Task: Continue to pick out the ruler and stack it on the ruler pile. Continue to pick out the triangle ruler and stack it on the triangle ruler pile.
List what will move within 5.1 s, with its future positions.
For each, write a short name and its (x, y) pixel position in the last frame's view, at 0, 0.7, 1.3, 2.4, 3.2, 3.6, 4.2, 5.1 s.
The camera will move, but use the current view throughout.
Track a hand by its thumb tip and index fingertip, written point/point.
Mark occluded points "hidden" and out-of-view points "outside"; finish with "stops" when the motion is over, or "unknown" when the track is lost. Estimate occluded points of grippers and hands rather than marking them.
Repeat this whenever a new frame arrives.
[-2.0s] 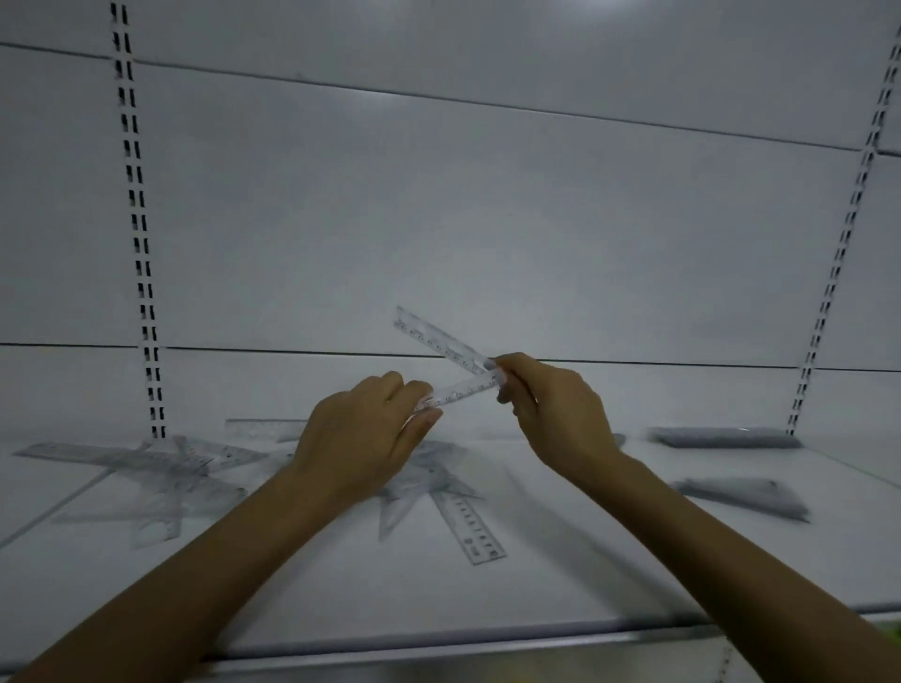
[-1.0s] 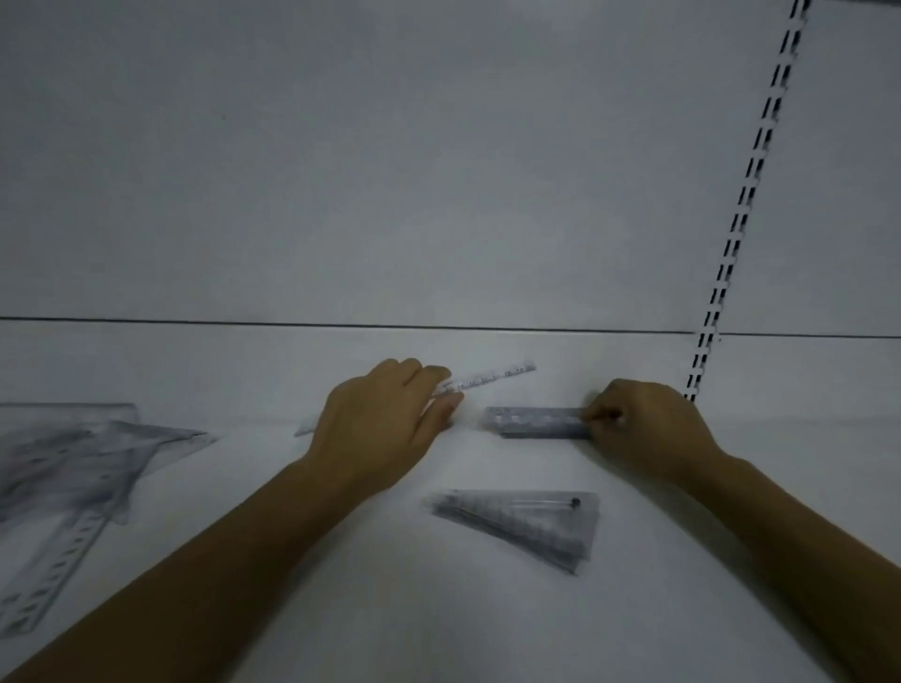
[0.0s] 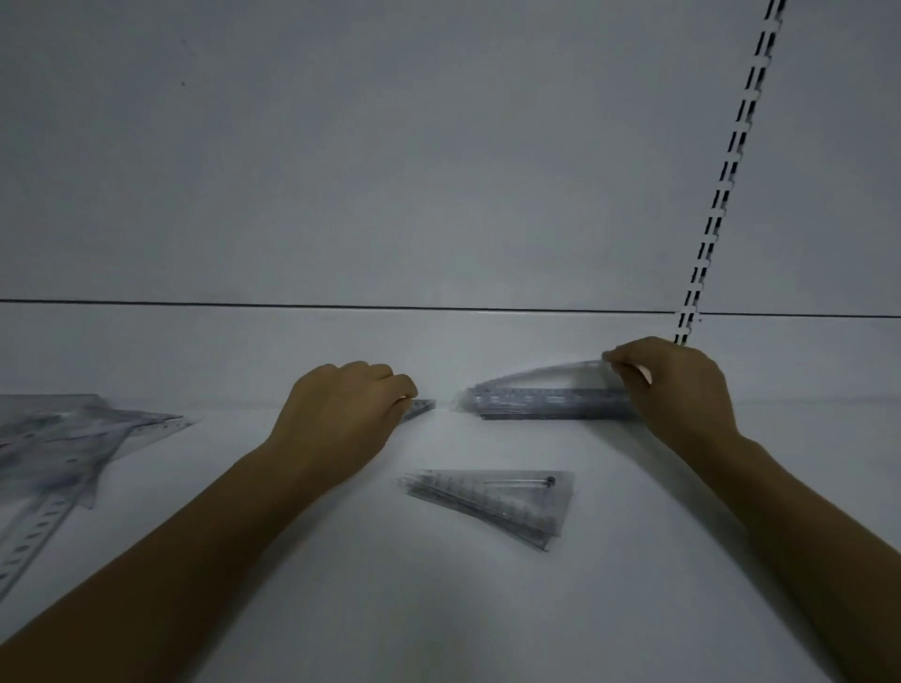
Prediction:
clear straight ruler: (549, 370) (543, 397) hidden hidden hidden hidden hidden hidden
clear long triangle ruler: hidden hidden hidden hidden outside outside (102, 305) (468, 436)
small clear triangle ruler: hidden hidden hidden hidden outside outside (84, 292) (287, 382)
left hand: (396, 399)/(404, 403) (430, 403)/(441, 386) (401, 387)/(403, 336) outside outside outside (81, 300)/(50, 263) (345, 433)/(390, 420)
right hand: (625, 362)/(610, 356) (566, 387)/(557, 389) (406, 384)/(400, 347) outside/(11, 443) outside (24, 374)/(33, 334) (138, 331)/(139, 335) (520, 440)/(525, 442)

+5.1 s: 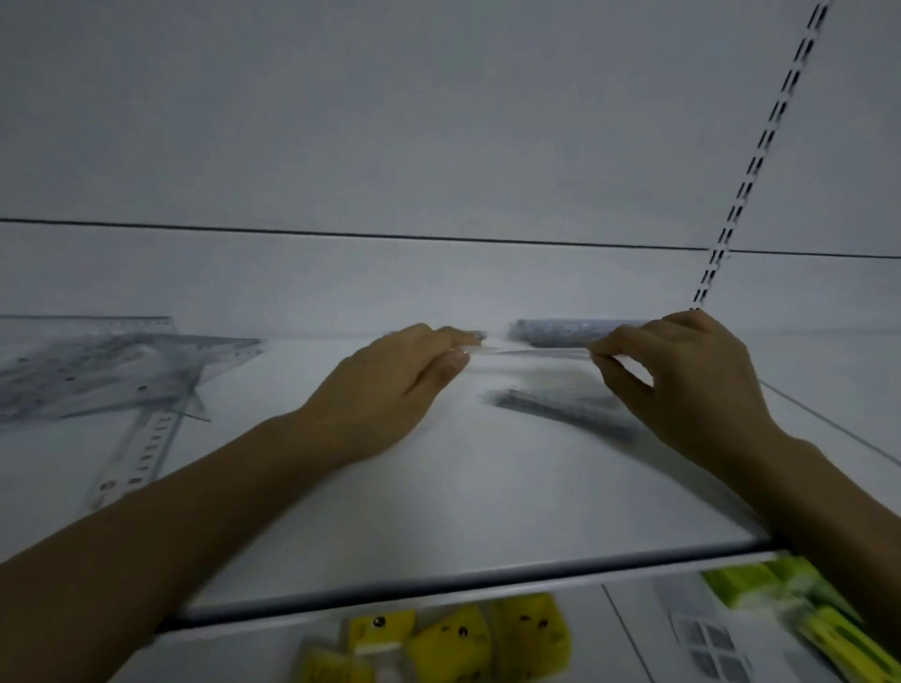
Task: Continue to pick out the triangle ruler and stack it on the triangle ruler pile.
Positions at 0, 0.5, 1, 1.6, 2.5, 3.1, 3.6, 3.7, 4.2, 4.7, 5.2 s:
clear long triangle ruler: (552, 353) (578, 402) hidden hidden hidden hidden hidden hidden hidden hidden hidden
small clear triangle ruler: (402, 301) (479, 341) (481, 343) (430, 334) hidden hidden hidden hidden hidden hidden hidden
clear long triangle ruler: hidden hidden hidden hidden hidden hidden (114, 293) (115, 294) (135, 330) (136, 316) (125, 286)
left hand: (466, 345)/(487, 338) (444, 369)/(465, 315) (465, 345)/(460, 345) (348, 298)/(363, 300) (1, 461)/(81, 323) (33, 370)/(82, 325) outside/(27, 285) outside/(19, 282) outside/(29, 301) (16, 348)/(45, 346) (29, 416)/(36, 378)
right hand: (606, 353)/(606, 357) (603, 412)/(602, 420) (496, 318)/(485, 311) (467, 307)/(465, 323) (130, 405)/(185, 348) (100, 383)/(118, 347) (161, 304)/(149, 317) (158, 303)/(158, 323) (176, 344)/(161, 329) (156, 324)/(153, 297) (142, 318)/(140, 327)

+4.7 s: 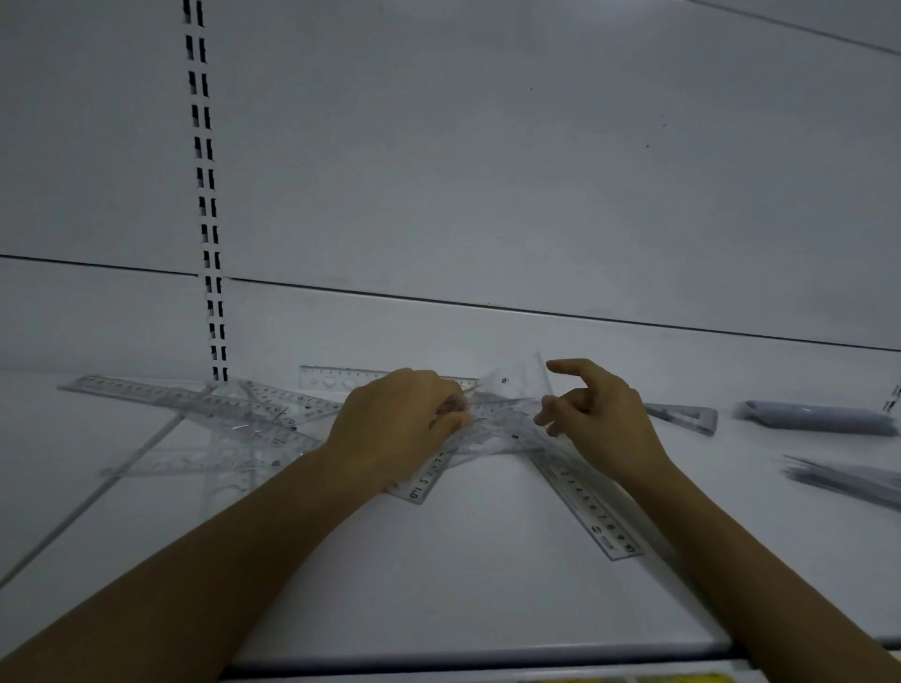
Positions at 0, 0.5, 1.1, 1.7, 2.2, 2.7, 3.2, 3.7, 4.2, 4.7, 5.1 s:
clear long triangle ruler: (524, 384) (535, 362) (522, 393) (590, 371) (843, 398) (814, 400) (891, 467) (869, 480) hidden hidden hidden
small clear triangle ruler: hidden hidden (455, 388) (506, 316) (732, 344) hidden hidden hidden (787, 395) (805, 361) (816, 337)
left hand: (476, 407)/(469, 405) (493, 465)/(465, 431) (509, 419)/(465, 380) (562, 327)/(567, 339) (785, 347)/(785, 356) (786, 384)/(731, 414) (841, 418)/(739, 432) (844, 418)/(739, 434) (798, 357)/(809, 415) (775, 368)/(790, 410) (741, 371)/(710, 401)
right hand: (545, 393)/(542, 371) (550, 389)/(547, 396) (537, 383)/(528, 381) (579, 402)/(591, 369) (833, 423)/(812, 374) (816, 410)/(788, 369) outside/(879, 458) (851, 500)/(818, 470) (831, 419)/(795, 386) (832, 360)/(804, 358) (834, 346)/(804, 320)

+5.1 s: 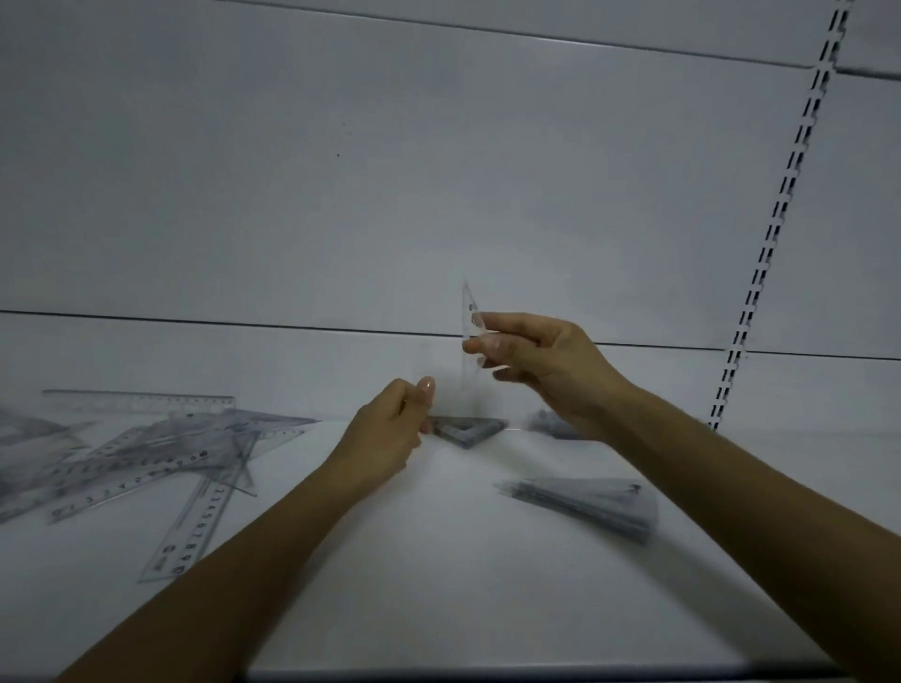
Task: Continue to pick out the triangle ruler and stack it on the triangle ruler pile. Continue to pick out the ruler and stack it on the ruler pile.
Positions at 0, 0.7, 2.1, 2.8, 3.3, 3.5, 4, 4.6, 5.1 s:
small clear triangle ruler: (473, 335) (445, 425) hidden hidden hidden hidden hidden hidden hidden
clear triangle ruler with bold numbers: hidden hidden hidden (134, 371) (99, 360) (92, 361) (101, 364) (301, 330) (401, 374)
small clear triangle ruler: hidden hidden hidden (208, 437) (195, 382) (142, 386) (171, 378) (338, 369) (459, 378)
left hand: (430, 376)/(429, 409) (423, 423)/(411, 409) (149, 464)/(145, 433) (112, 384)/(139, 387) (114, 372)/(93, 389) (116, 384)/(99, 388) (124, 377)/(131, 363) (322, 352)/(327, 351) (412, 395)/(411, 399)
right hand: (478, 344)/(472, 318) (450, 445)/(444, 427) (195, 441)/(214, 433) (216, 424)/(227, 427) (224, 358)/(222, 372) (148, 382)/(153, 401) (194, 374)/(200, 367) (343, 355)/(340, 352) (474, 359)/(477, 364)

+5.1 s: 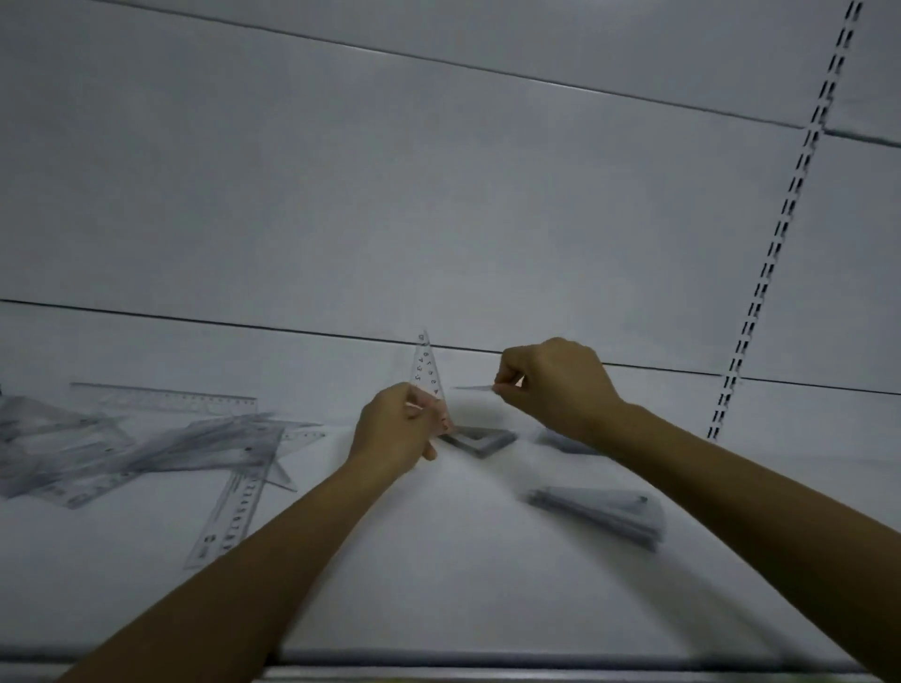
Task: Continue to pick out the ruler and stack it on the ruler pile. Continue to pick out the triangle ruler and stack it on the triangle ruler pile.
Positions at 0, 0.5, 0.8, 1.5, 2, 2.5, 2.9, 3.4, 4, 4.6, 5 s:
clear triangle ruler with bold numbers: (427, 383) (408, 380) (447, 388) (554, 358) (627, 380) (636, 399) (609, 496) (597, 501) stops
small clear triangle ruler: (481, 389) (464, 432) hidden hidden hidden hidden hidden hidden hidden hidden hidden
left hand: (436, 403)/(435, 407) (412, 396)/(407, 402) (434, 393)/(435, 385) (549, 371)/(551, 359) (639, 414)/(627, 380) (615, 421)/(609, 365) (608, 442)/(582, 404) (588, 515)/(580, 484) (394, 481)/(417, 394) (110, 466)/(121, 462) (111, 429)/(151, 427)
right hand: (497, 371)/(499, 377) (478, 439)/(484, 446) (469, 423)/(468, 385) (579, 406)/(557, 386) (658, 431)/(624, 413) (648, 432)/(626, 428) (630, 532)/(605, 462) (623, 545)/(600, 489) (419, 495)/(424, 418) (171, 447)/(212, 434) (180, 436)/(200, 382)

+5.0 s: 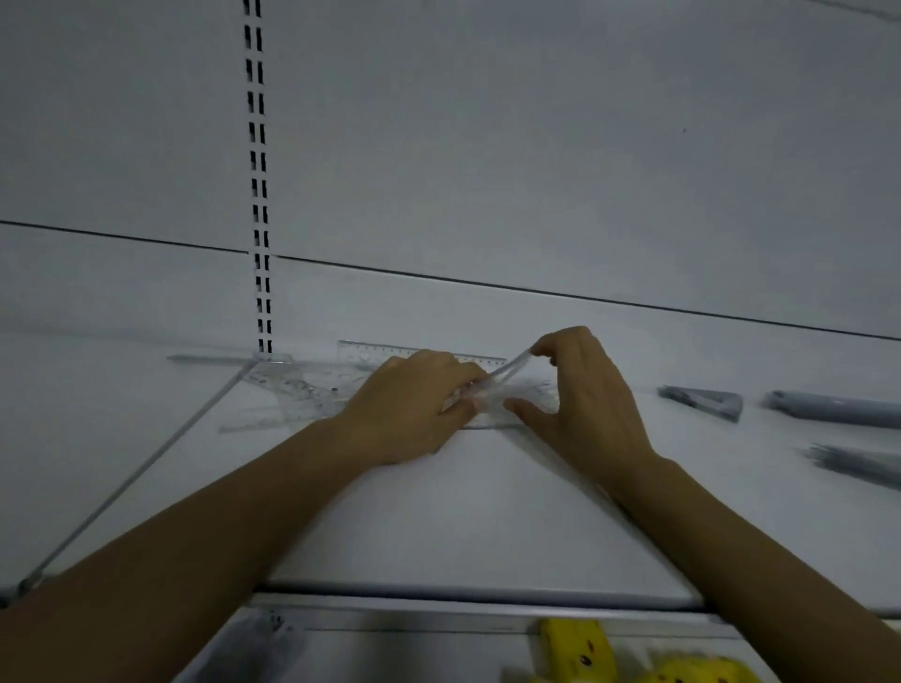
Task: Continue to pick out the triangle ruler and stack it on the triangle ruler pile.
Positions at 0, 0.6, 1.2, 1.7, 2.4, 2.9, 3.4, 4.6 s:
clear numbered triangle ruler: hidden (482, 381) (441, 337) (431, 329) (632, 324) (797, 361) (686, 360) outside
small clear triangle ruler: hidden hidden (516, 405) (537, 350) (646, 328) (865, 365) (699, 386) hidden
left hand: (481, 394)/(484, 391) (478, 379)/(482, 374) (402, 292)/(402, 276) (420, 316)/(433, 289) (650, 318)/(656, 345) (810, 340)/(806, 349) (685, 361)/(691, 328) outside
right hand: (508, 400)/(532, 349) (535, 372)/(536, 369) (513, 426)/(532, 415) (564, 351)/(538, 354) (645, 374)/(666, 301) (853, 384)/(858, 327) (708, 400)/(703, 383) outside

